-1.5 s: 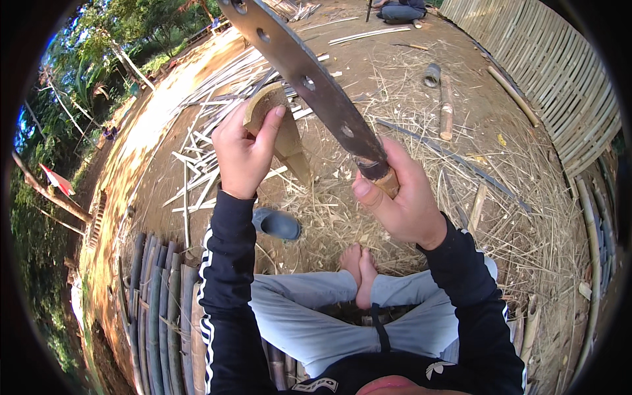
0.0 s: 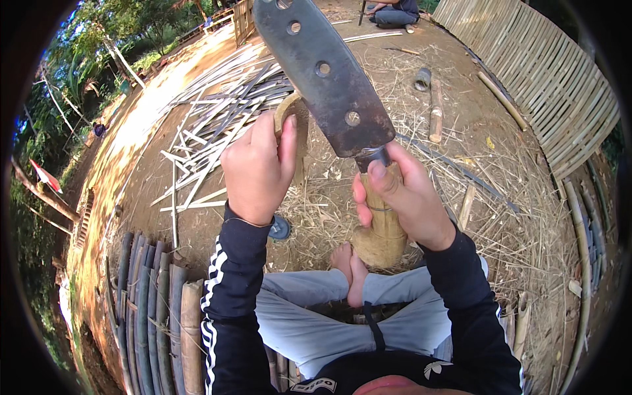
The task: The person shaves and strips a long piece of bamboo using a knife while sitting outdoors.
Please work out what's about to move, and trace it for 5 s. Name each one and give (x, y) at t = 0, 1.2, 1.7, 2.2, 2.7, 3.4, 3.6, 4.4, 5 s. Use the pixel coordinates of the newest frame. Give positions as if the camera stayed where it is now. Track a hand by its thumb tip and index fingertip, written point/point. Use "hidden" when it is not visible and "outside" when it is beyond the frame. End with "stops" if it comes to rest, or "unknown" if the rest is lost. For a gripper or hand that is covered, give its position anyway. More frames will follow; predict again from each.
large knife with perforated blade and wooden handle: (341, 109) (430, 103) (333, 101) (323, 102) (366, 112) (268, 219) (275, 235) (348, 204) (349, 132)
long split bamboo slat: (294, 133) (298, 131) (306, 130) (300, 125) (287, 136) (270, 232) (262, 245) (343, 252) (318, 131)
left hand: (290, 122)/(276, 126) (292, 122)/(279, 132) (301, 128)/(287, 139) (297, 123)/(283, 138) (273, 120)/(263, 131) (235, 316)/(227, 276) (226, 334)/(221, 304) (380, 336)/(396, 320) (246, 106)/(268, 93)
right hand: (362, 173)/(351, 162) (395, 184)/(394, 127) (357, 182)/(368, 145) (341, 177)/(355, 141) (375, 207)/(387, 165) (302, 246)/(302, 231) (313, 259)/(314, 244) (342, 242)/(344, 225) (369, 210)/(374, 175)

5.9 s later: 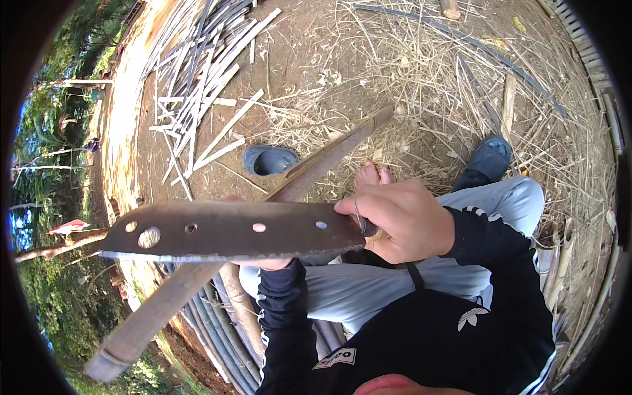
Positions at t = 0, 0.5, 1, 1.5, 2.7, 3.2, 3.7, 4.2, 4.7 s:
large knife with perforated blade and wooden handle: (267, 230) (354, 148) (371, 155) (373, 156) (421, 151) (410, 134) (406, 128) (423, 136) (428, 154)
long split bamboo slat: (247, 225) (333, 204) (329, 182) (325, 202) (307, 184) (254, 226) (282, 214) (301, 117) (433, 103)
left hand: (247, 225)/(213, 210) (318, 274)/(285, 252) (224, 257)/(235, 227) (243, 270)/(236, 227) unknown
right hand: (369, 225)/(352, 200) (413, 173)/(409, 158) (412, 177)/(408, 162) (409, 184)/(411, 170) (415, 168)/(421, 164) (407, 151)/(418, 147) (398, 143)/(405, 142) (413, 144)/(424, 149) (419, 138)/(417, 143)

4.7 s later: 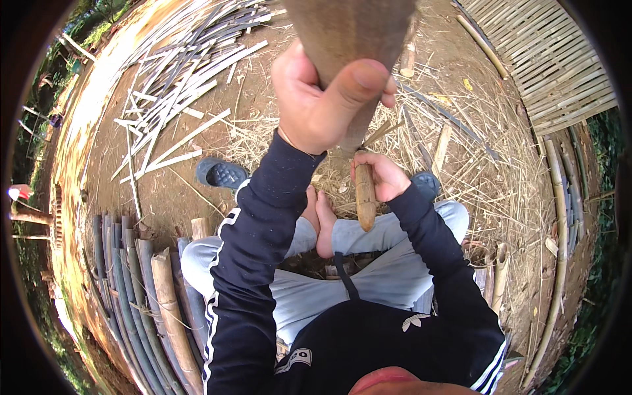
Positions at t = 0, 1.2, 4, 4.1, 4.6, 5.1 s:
large knife with perforated blade and wooden handle: (362, 173) (334, 146) (318, 166) (309, 160) (270, 124) (287, 141)
long split bamboo slat: (354, 59) (227, 99) (215, 72) (193, 89) (139, 124) (232, 53)
left hand: (370, 73)/(373, 60) (149, 96)/(191, 62) outside unknown
right hand: (356, 159)/(354, 163) (347, 170)/(355, 162) (317, 189)/(321, 193) (319, 191)/(325, 188) (303, 169)/(310, 161) (312, 181)/(314, 179)

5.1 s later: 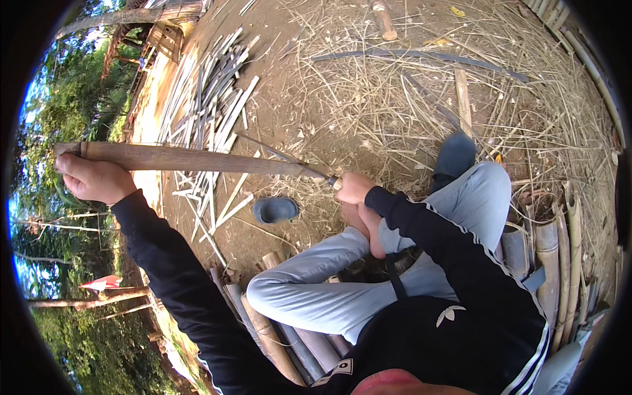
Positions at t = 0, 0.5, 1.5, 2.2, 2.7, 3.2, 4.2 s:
large knife with perforated blade and wooden handle: (304, 166) (328, 168) (294, 73) (358, 155) (374, 168) (365, 168) (327, 179)
long split bamboo slat: (188, 160) (214, 108) (259, 38) (310, 140) (317, 149) (320, 147) (216, 215)
left hand: (56, 159)/(67, 145) (92, 119)/(105, 120) (264, 227)/(267, 224) (261, 224)/(265, 222) (294, 215)/(291, 217) (325, 148)/(322, 160) (261, 187)/(251, 189)
right hand: (341, 193)/(345, 188) (336, 183)/(339, 169) (325, 109)/(332, 102) (369, 161)/(376, 158) (386, 184)/(394, 171) (384, 191)/(392, 179) (367, 188)/(367, 176)

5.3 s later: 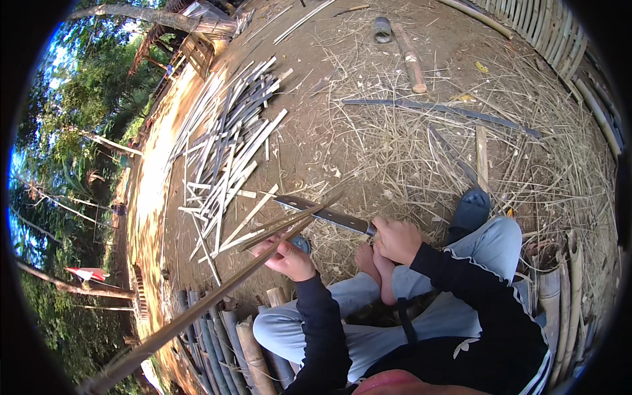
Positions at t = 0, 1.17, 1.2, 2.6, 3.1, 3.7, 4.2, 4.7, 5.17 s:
large knife with perforated blade and wooden handle: (338, 218) (351, 229) (351, 226) (371, 218) (391, 209) (327, 244) (313, 306) (328, 277) (336, 259)
long split bamboo slat: (237, 279) (251, 285) (249, 284) (229, 207) (226, 214) (264, 276) (314, 280) (311, 287) (333, 290)
left hand: (280, 239)/(272, 233) (178, 313)/(198, 320) (178, 314)/(198, 320) (161, 169)/(160, 181) (164, 186)/(170, 190) (195, 332)/(193, 313) (237, 386)/(231, 372) (250, 390)/(238, 372) (292, 393)/(281, 390)
right hand: (378, 234)/(379, 225) (380, 243)/(379, 233) (380, 243)/(379, 233) (381, 236)/(387, 229) (406, 222)/(407, 225) (367, 264)/(367, 252) (372, 287)/(368, 282) (377, 263)/(380, 256) (383, 261)/(384, 253)

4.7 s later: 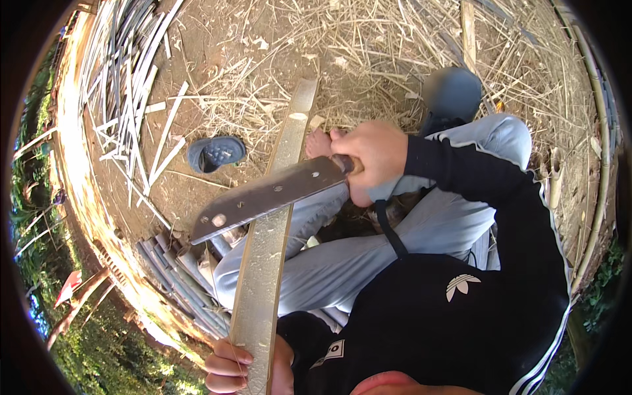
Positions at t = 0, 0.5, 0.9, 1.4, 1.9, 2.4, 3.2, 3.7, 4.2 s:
large knife with perforated blade and wooden handle: (284, 191) (291, 165) (343, 88) (344, 74) (369, 41) stops
long split bamboo slat: (269, 227) (303, 226) (318, 220) (239, 236) (188, 323) (181, 338) (277, 172) (281, 155) (281, 161)
left hand: outside outside outside outside/(202, 375) (181, 354)/(159, 317) (203, 356)/(165, 318) (151, 305)/(163, 292) (145, 291)/(157, 276) (152, 321)/(152, 291)
right hand: (351, 161)/(352, 150) (362, 161)/(361, 148) (377, 127)/(377, 115) (370, 97)/(381, 89) (341, 125)/(326, 95) (237, 332)/(235, 321) (522, 193)/(529, 179) (508, 242)/(520, 253) (493, 248)/(520, 247)

